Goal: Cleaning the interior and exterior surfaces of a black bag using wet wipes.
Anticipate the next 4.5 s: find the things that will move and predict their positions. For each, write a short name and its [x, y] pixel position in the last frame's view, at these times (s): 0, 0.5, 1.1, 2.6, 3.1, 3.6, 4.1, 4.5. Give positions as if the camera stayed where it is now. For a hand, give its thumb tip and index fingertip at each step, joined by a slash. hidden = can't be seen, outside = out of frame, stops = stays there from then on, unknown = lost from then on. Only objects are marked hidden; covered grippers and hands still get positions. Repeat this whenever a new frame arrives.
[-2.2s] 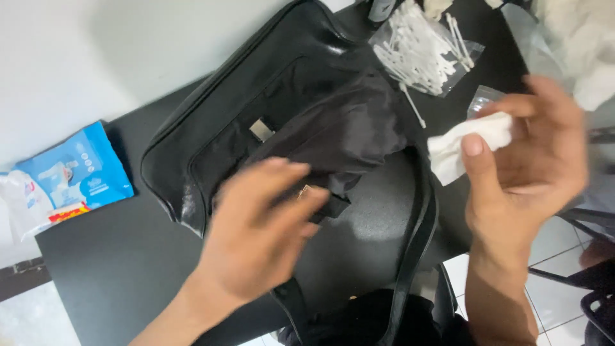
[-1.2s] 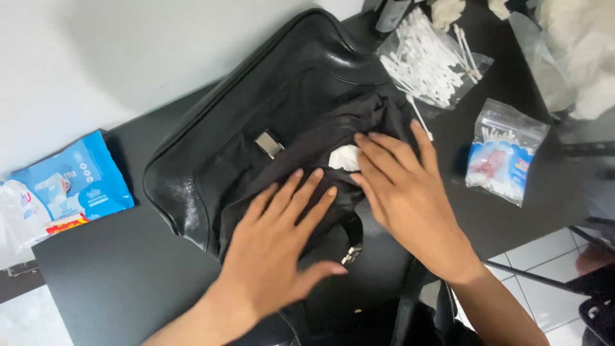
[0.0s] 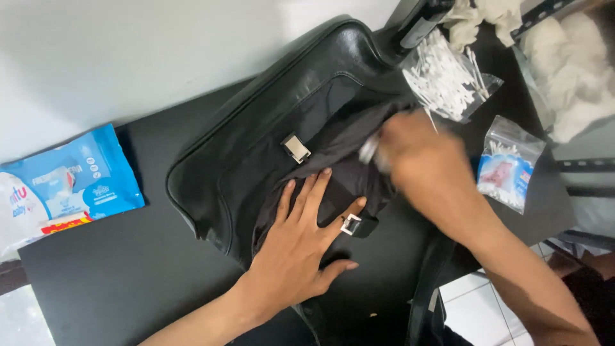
black shoulder bag: [300, 157] [299, 158] [296, 158] [302, 154] [308, 154] [283, 150] [303, 152] [303, 156]
crumpled white wet wipe: [373, 152] [347, 157] [375, 99] [408, 132] [364, 291] [304, 321] [337, 180] [326, 193]
left hand: [357, 263]/[366, 198] [356, 262]/[363, 198] [355, 261]/[361, 199] [354, 261]/[369, 201] [345, 260]/[344, 223] [333, 247]/[332, 187] [319, 252]/[297, 193] [333, 273]/[296, 180]
right hand: [398, 152]/[386, 159] [356, 151]/[356, 157] [379, 121]/[367, 127] [418, 145]/[409, 142] [383, 266]/[389, 273] [395, 281]/[400, 292] [375, 181]/[361, 180] [344, 186]/[327, 189]

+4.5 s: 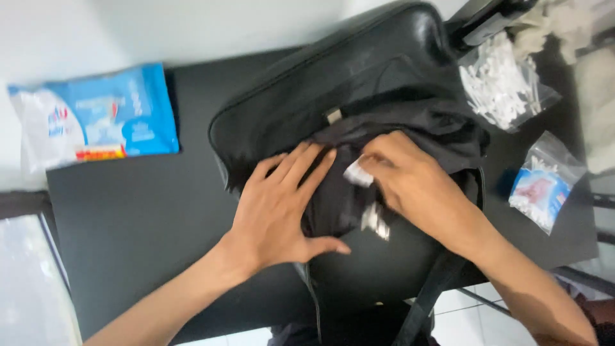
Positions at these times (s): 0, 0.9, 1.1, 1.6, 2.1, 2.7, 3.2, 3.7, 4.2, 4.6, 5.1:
black shoulder bag: [346, 130] [351, 143] [351, 139] [342, 125] [329, 123] [330, 121] [336, 117] [339, 115] [335, 116] [340, 117] [335, 114]
crumpled white wet wipe: [359, 172] [409, 233] [404, 184] [330, 151] [317, 163] [290, 156] [259, 148] [274, 140] [273, 144] [281, 153] [284, 131]
left hand: [351, 252]/[333, 152] [401, 263]/[386, 165] [387, 259]/[382, 160] [339, 242]/[316, 110] [284, 195]/[257, 179] [255, 162]/[289, 163] [259, 136]/[301, 146] [274, 127]/[298, 131] [270, 130]/[297, 134] [276, 129]/[303, 134] [263, 121]/[303, 127]
right hand: [380, 168]/[362, 167] [426, 234]/[425, 239] [430, 193]/[412, 176] [319, 208]/[307, 199] [326, 160]/[316, 160] [276, 172]/[269, 166] [267, 163]/[262, 166] [274, 154]/[281, 165] [268, 176]/[270, 175] [286, 168]/[285, 168] [290, 143]/[286, 140]

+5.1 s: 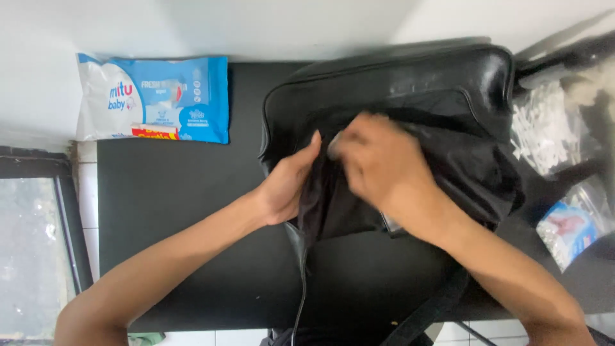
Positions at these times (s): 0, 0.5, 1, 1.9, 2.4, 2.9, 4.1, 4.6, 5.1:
crumpled white wet wipe: [334, 146] [338, 137] [305, 228] [347, 156] [308, 219] [325, 138] [311, 199] [325, 199] [403, 87]
left hand: [322, 134]/[351, 144] [318, 133]/[355, 146] [329, 151]/[340, 163] [317, 138]/[349, 156] [305, 126]/[357, 148] [301, 125]/[357, 150] [308, 126]/[353, 137] [310, 129]/[357, 134] [326, 142]/[367, 151]
right hand: [338, 158]/[334, 155] [341, 154]/[336, 155] [325, 218]/[319, 227] [359, 152]/[345, 160] [311, 202]/[311, 205] [345, 152]/[344, 166] [341, 203]/[320, 201] [315, 215]/[331, 206] [413, 104]/[402, 96]

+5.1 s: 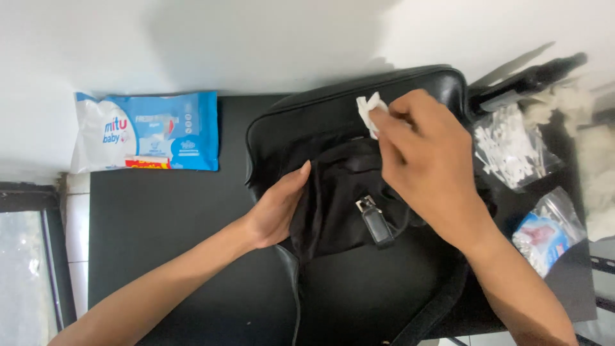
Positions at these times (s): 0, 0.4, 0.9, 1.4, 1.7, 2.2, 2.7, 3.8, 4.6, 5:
black shoulder bag: [360, 163] [363, 172] [420, 181] [396, 173] [385, 169] [377, 165] [372, 168] [383, 189] [408, 208] [398, 206]
crumpled white wet wipe: [371, 112] [390, 121] [521, 171] [490, 198] [476, 193] [468, 193] [469, 320] [521, 252] [465, 237] [437, 263]
left hand: [307, 163]/[347, 170] [327, 190]/[335, 183] [384, 223]/[389, 196] [445, 213]/[458, 188] [429, 219]/[443, 181] [427, 223]/[439, 165] [432, 233]/[437, 167] [372, 287]/[351, 275] [426, 304]/[448, 266] [393, 301]/[429, 216]
right hand: [382, 126]/[371, 120] [397, 136]/[393, 146] [547, 190]/[526, 176] [499, 197]/[487, 187] [484, 203]/[467, 192] [485, 206]/[477, 209] [497, 303]/[491, 318] [531, 260]/[530, 242] [482, 246]/[464, 238] [458, 277]/[452, 270]

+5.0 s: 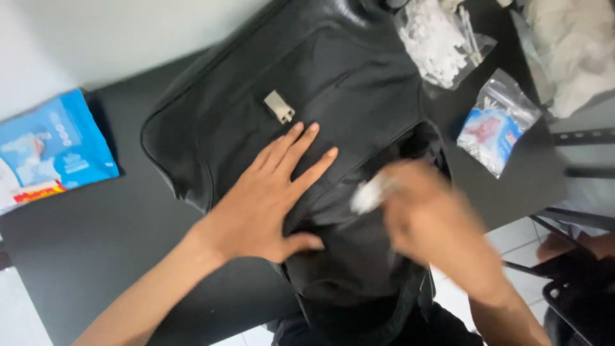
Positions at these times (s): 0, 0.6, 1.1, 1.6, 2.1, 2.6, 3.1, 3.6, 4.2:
black shoulder bag: [303, 149] [289, 146] [295, 152] [294, 152] [292, 152] [291, 157] stops
crumpled white wet wipe: [368, 195] [335, 249] [319, 270] [329, 203] [315, 223] [302, 241] [289, 259] [305, 258] [341, 237]
left hand: [327, 248]/[335, 150] [270, 201]/[318, 192] [296, 217]/[314, 164] [295, 262]/[322, 203] [289, 266]/[329, 195] [287, 279]/[330, 194] [288, 258]/[328, 194] [285, 277]/[329, 193] [284, 270]/[330, 193]
right hand: [391, 203]/[385, 198] [360, 241]/[334, 242] [333, 287]/[331, 290] [344, 203]/[332, 195] [310, 246]/[307, 244] [300, 262]/[301, 264] [301, 278]/[293, 256] [324, 280]/[306, 256] [323, 321]/[333, 258]

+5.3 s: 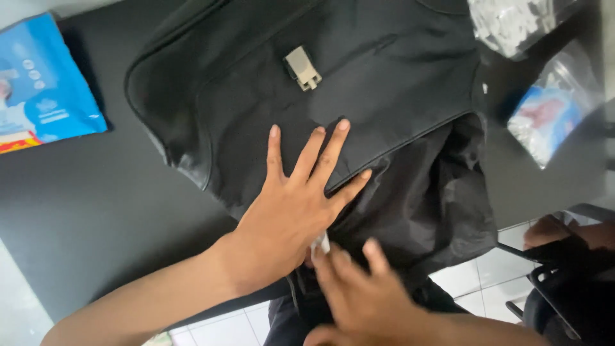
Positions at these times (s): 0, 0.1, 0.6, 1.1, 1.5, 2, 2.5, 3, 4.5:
black shoulder bag: [322, 125] [321, 127] [328, 118] [361, 127] [425, 119] [406, 118] [395, 110] [394, 86] [344, 106]
crumpled white wet wipe: [321, 243] [324, 249] [409, 181] outside outside outside outside [586, 124] [526, 210]
left hand: [311, 238]/[368, 173] [304, 231]/[367, 171] [305, 272]/[382, 173] [390, 268]/[439, 203] [521, 223]/[552, 221] [547, 167]/[555, 167] [539, 139]/[533, 153] [545, 176]/[544, 115] [437, 204]/[419, 204]
right hand: [309, 338]/[318, 252] [313, 309]/[322, 244] [441, 216]/[419, 207] outside outside outside [598, 201]/outside [598, 143]/[604, 113] [480, 216]/[518, 216]

